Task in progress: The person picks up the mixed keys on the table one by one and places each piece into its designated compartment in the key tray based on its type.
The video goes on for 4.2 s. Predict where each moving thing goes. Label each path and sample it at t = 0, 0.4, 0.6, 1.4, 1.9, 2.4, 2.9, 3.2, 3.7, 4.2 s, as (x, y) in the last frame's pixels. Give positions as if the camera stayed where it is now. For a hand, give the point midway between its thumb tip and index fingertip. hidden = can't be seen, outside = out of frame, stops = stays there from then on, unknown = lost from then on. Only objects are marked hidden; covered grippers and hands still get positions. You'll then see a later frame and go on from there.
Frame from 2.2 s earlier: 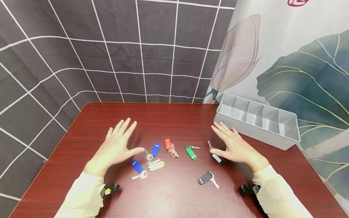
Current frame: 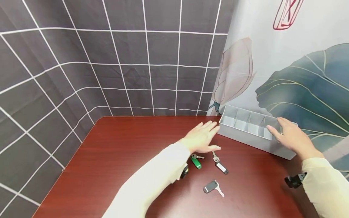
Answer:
gray five-compartment tray: (257, 131) (257, 131) (257, 132) (251, 132) (243, 133) (227, 132) (214, 132) (208, 132) (197, 133) (191, 133)
right hand: (276, 123) (285, 126) (286, 126) (280, 127) (269, 128) (254, 126) (244, 124) (239, 123) (227, 125) unknown

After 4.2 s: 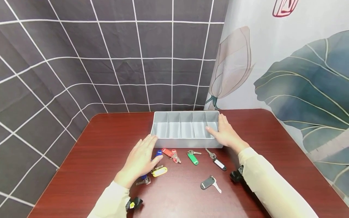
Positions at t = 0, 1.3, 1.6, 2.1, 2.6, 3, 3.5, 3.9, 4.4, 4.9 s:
key with blue tag: (145, 179) (145, 179) (145, 179) (145, 179) (136, 174) (134, 175) (135, 173) (137, 171) (137, 169) (137, 162)
left hand: (161, 148) (151, 147) (144, 152) (141, 164) (144, 169) (145, 171) (142, 171) (140, 172) (140, 171) (138, 163)

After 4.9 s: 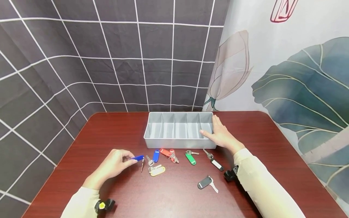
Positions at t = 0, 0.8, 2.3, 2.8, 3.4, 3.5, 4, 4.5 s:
key with blue tag: (140, 160) (139, 145) (151, 126) (153, 128) (154, 129) (154, 129) (153, 129) (154, 133)
left hand: (137, 163) (136, 147) (148, 125) (153, 124) stops

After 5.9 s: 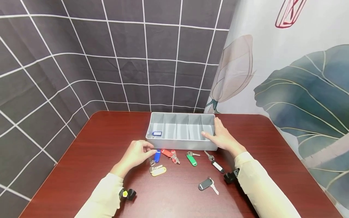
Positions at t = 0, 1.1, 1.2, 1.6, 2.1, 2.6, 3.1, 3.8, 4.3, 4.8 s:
key with blue tag: (156, 157) (157, 155) (157, 155) (158, 154) (157, 151) (156, 147) (155, 146) (154, 140) (154, 133) (156, 130)
left hand: (157, 151) (161, 156) (161, 157) (160, 158) (158, 154) (157, 152) (156, 149) (155, 142) (156, 136) (157, 132)

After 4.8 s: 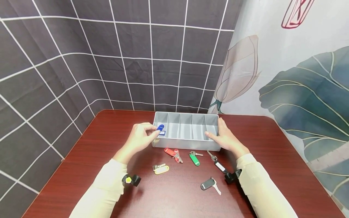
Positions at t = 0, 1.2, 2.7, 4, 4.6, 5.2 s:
key with blue tag: (160, 129) (163, 115) (163, 119) (163, 130) stops
left hand: (161, 131) (164, 115) (165, 119) (158, 125) (163, 126) (163, 125)

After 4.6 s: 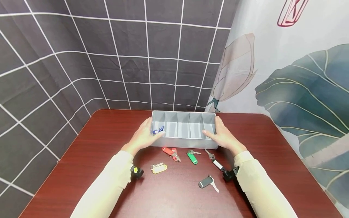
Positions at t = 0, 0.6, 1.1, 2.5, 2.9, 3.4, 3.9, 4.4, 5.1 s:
key with red tag: (168, 151) (168, 151) (168, 151) (169, 152) (168, 154) (169, 156) (169, 154) (166, 151) (165, 143)
left hand: (161, 125) (160, 124) (158, 134) (171, 153) (169, 157) (166, 161) (167, 159) (167, 153) (167, 143)

